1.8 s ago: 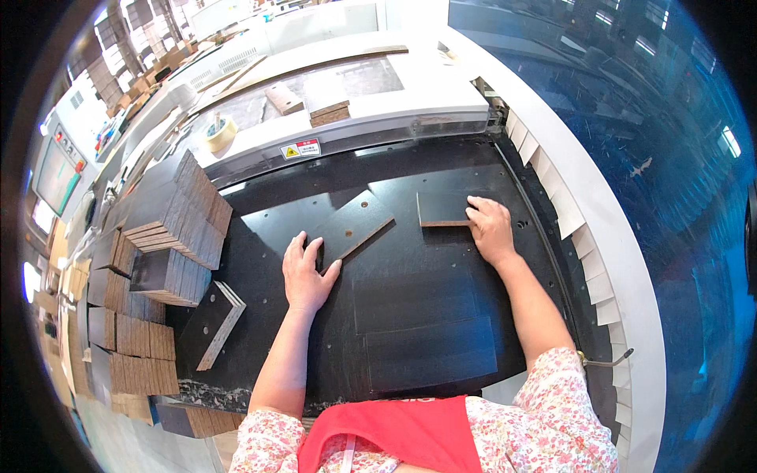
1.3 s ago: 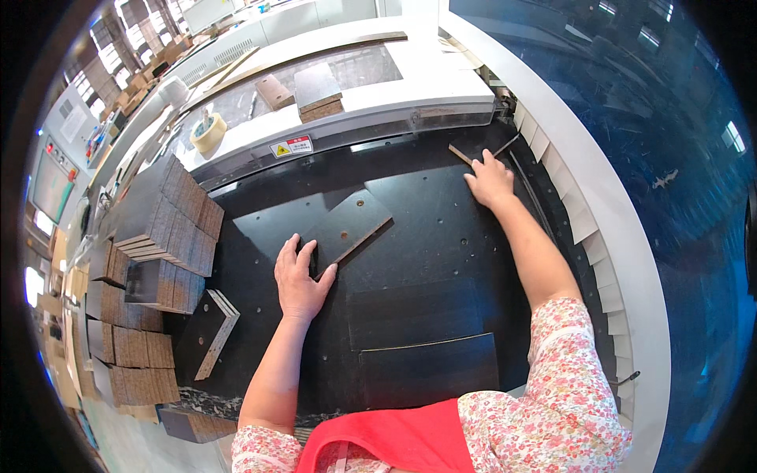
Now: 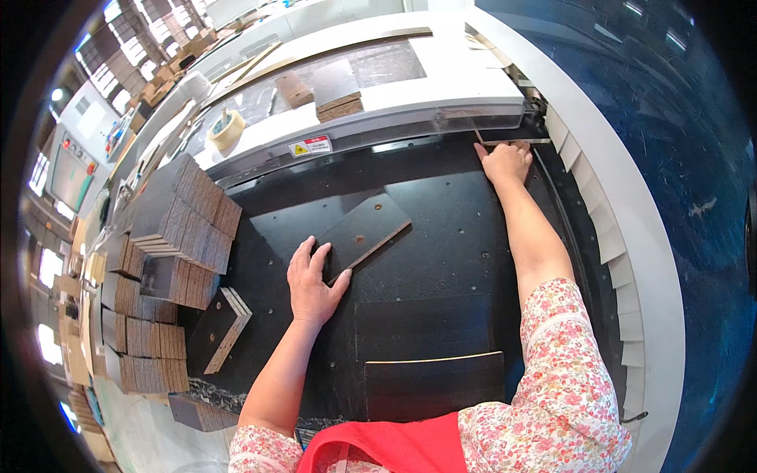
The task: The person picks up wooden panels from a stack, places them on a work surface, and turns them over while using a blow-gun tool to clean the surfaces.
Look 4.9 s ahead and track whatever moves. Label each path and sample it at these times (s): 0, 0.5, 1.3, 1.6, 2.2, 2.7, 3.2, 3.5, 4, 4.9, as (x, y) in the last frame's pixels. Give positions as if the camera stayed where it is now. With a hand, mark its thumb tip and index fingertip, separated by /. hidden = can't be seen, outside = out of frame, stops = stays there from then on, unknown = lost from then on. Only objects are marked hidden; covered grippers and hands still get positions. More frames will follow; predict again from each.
dark wooden panel with drilled holes: (511, 134) (508, 134) (466, 161) (466, 161) hidden hidden hidden hidden hidden hidden
dark wooden panel with drilled holes: (363, 234) (366, 229) (364, 247) (448, 203) (529, 153) (519, 154) (519, 156) (536, 135) (541, 136) (562, 143)
right hand: (479, 146)/(507, 151) (488, 142)/(513, 144) (386, 263)/(367, 219) (447, 220)/(453, 179) (540, 161)/(539, 143) (539, 164)/(536, 158) (534, 167)/(538, 161) (535, 149)/(543, 146) (543, 148)/(553, 147) (559, 158)/(568, 157)

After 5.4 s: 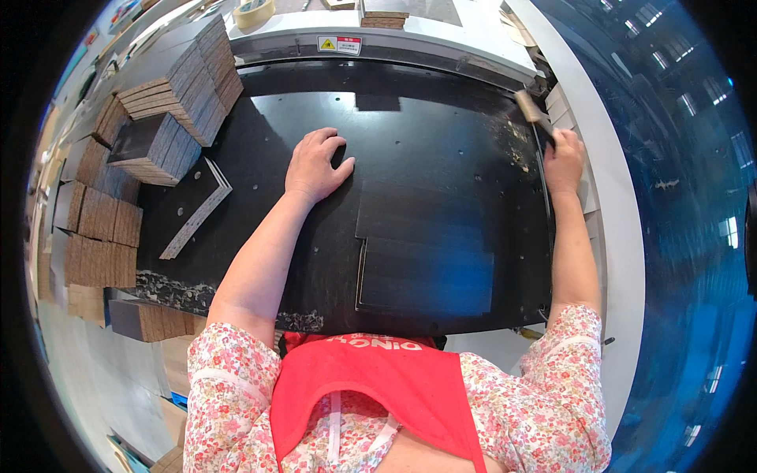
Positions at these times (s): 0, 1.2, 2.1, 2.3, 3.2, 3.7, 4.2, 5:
dark wooden panel with drilled holes: (536, 118) (398, 135) (184, 197) (182, 199) (185, 196) (183, 204) stops
left hand: (348, 159)/(341, 142) (368, 161)/(359, 147) (152, 227)/(145, 238) (171, 235)/(144, 242) (175, 247)/(146, 236) (317, 238)/(315, 209) (364, 199)/(366, 198) (330, 303)/(330, 312)
right hand: (551, 140)/(552, 130) (434, 131)/(423, 108) (496, 176)/(497, 167) (494, 178)/(496, 169) (491, 179)/(491, 174) (484, 195)/(480, 188) (477, 193)/(476, 181) (475, 190)/(468, 177)

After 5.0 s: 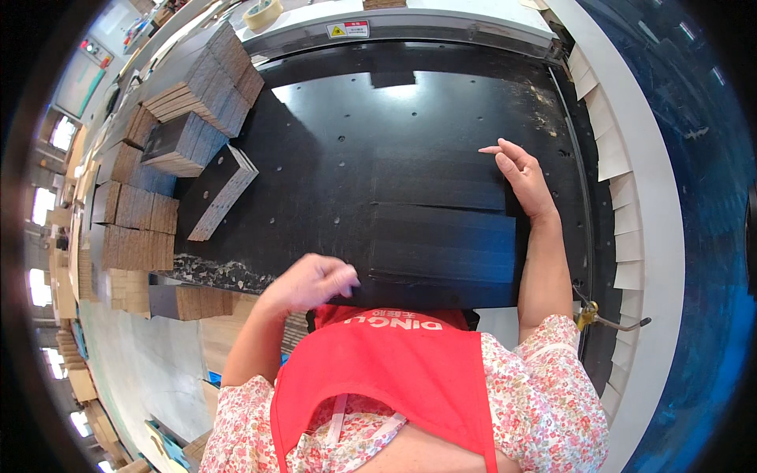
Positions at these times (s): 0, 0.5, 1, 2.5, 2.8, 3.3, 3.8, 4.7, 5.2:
plain dark wooden panel: (442, 244) (442, 244) (449, 222) (414, 145) (535, 125) (523, 144) (517, 137) (508, 132) (554, 126)
plain dark wooden panel: (438, 181) (443, 174) (404, 187) (431, 169) stops
left hand: (350, 274)/(352, 284) (416, 302)/(428, 283) (384, 177)/(376, 158) (361, 149)/(373, 146) (363, 154)/(371, 148) (363, 157)/(366, 148) (364, 158)/(365, 147) (366, 158)/(367, 148) (379, 159)/(380, 149)
right hand: (495, 154)/(490, 143) (492, 160)/(494, 146) (453, 275)/(448, 271) (429, 177)/(432, 135) (582, 106)/(540, 85) (552, 140)/(555, 130) (538, 150)/(539, 129) (530, 152)/(533, 144) (542, 138)/(543, 139)

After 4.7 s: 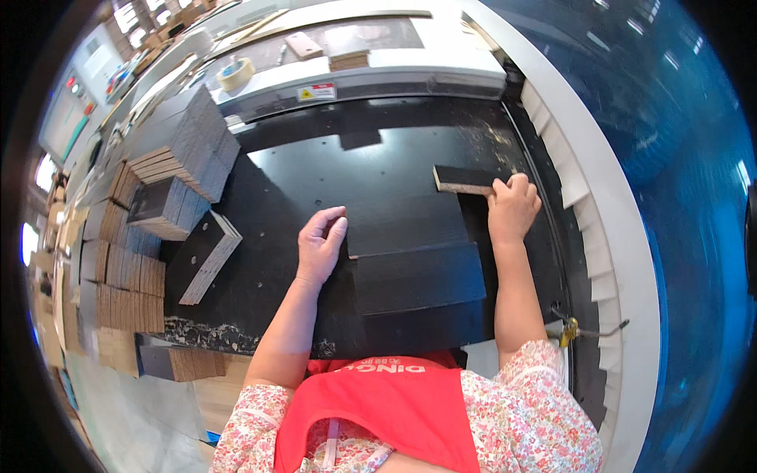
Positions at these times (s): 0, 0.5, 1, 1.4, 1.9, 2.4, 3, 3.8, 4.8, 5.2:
plain dark wooden panel: (473, 180) (516, 167) (510, 171) stops
left hand: (344, 221)/(344, 210) (357, 221)/(356, 210) (355, 220)/(350, 203) (353, 223)/(351, 203) (348, 223)/(346, 208) (345, 224)/(346, 209) (347, 224)/(345, 209) (343, 225)/(345, 210) (347, 223)/(338, 193) (342, 219)/(313, 187)
right hand: (496, 195)/(498, 187) (506, 180)/(507, 180) stops

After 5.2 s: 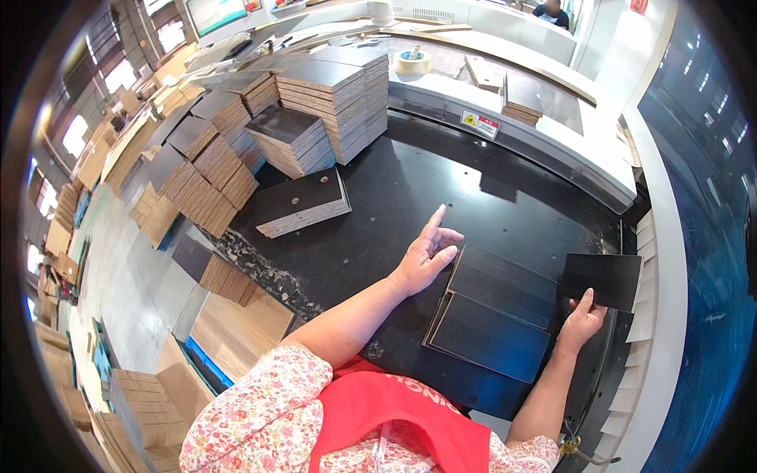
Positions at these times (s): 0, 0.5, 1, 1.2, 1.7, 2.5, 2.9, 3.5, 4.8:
dark wooden panel with drilled holes: hidden hidden hidden hidden hidden hidden (585, 197) (585, 197) (440, 203)
plain dark wooden panel: (601, 281) (600, 280) (599, 279) (599, 279) (598, 279) (596, 275) (596, 275) (589, 278) (591, 268)
left hand: (454, 250)/(441, 206) (452, 249)/(437, 204) (452, 248)/(437, 204) (451, 248)/(438, 205) (451, 249)/(440, 207) (448, 245)/(441, 207) (447, 241)/(444, 208) (495, 198)/(493, 175) (433, 227)/(419, 193)

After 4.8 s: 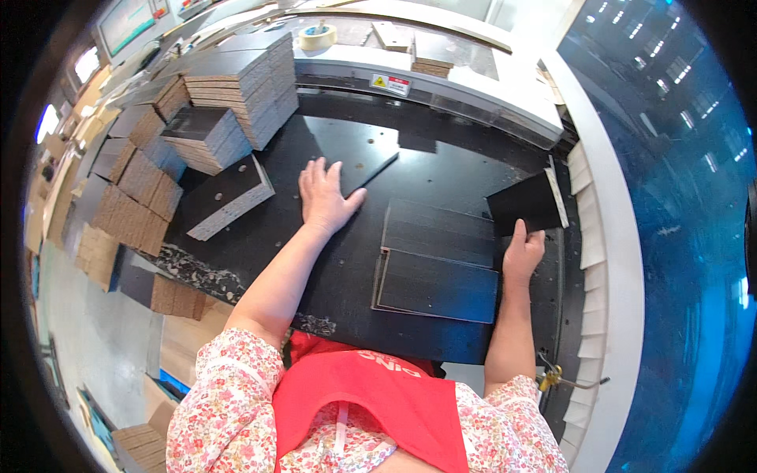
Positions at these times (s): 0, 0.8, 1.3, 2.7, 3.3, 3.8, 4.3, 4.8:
dark wooden panel with drilled holes: (358, 166) (369, 163) (381, 158) hidden hidden (396, 149) stops
plain dark wooden panel: (526, 203) (510, 217) (524, 169) (539, 154) stops
right hand: (521, 221)/(522, 223) (527, 220)/(525, 218) (530, 181)/(529, 180) (526, 159)/(548, 167) (517, 152)/(540, 167) stops

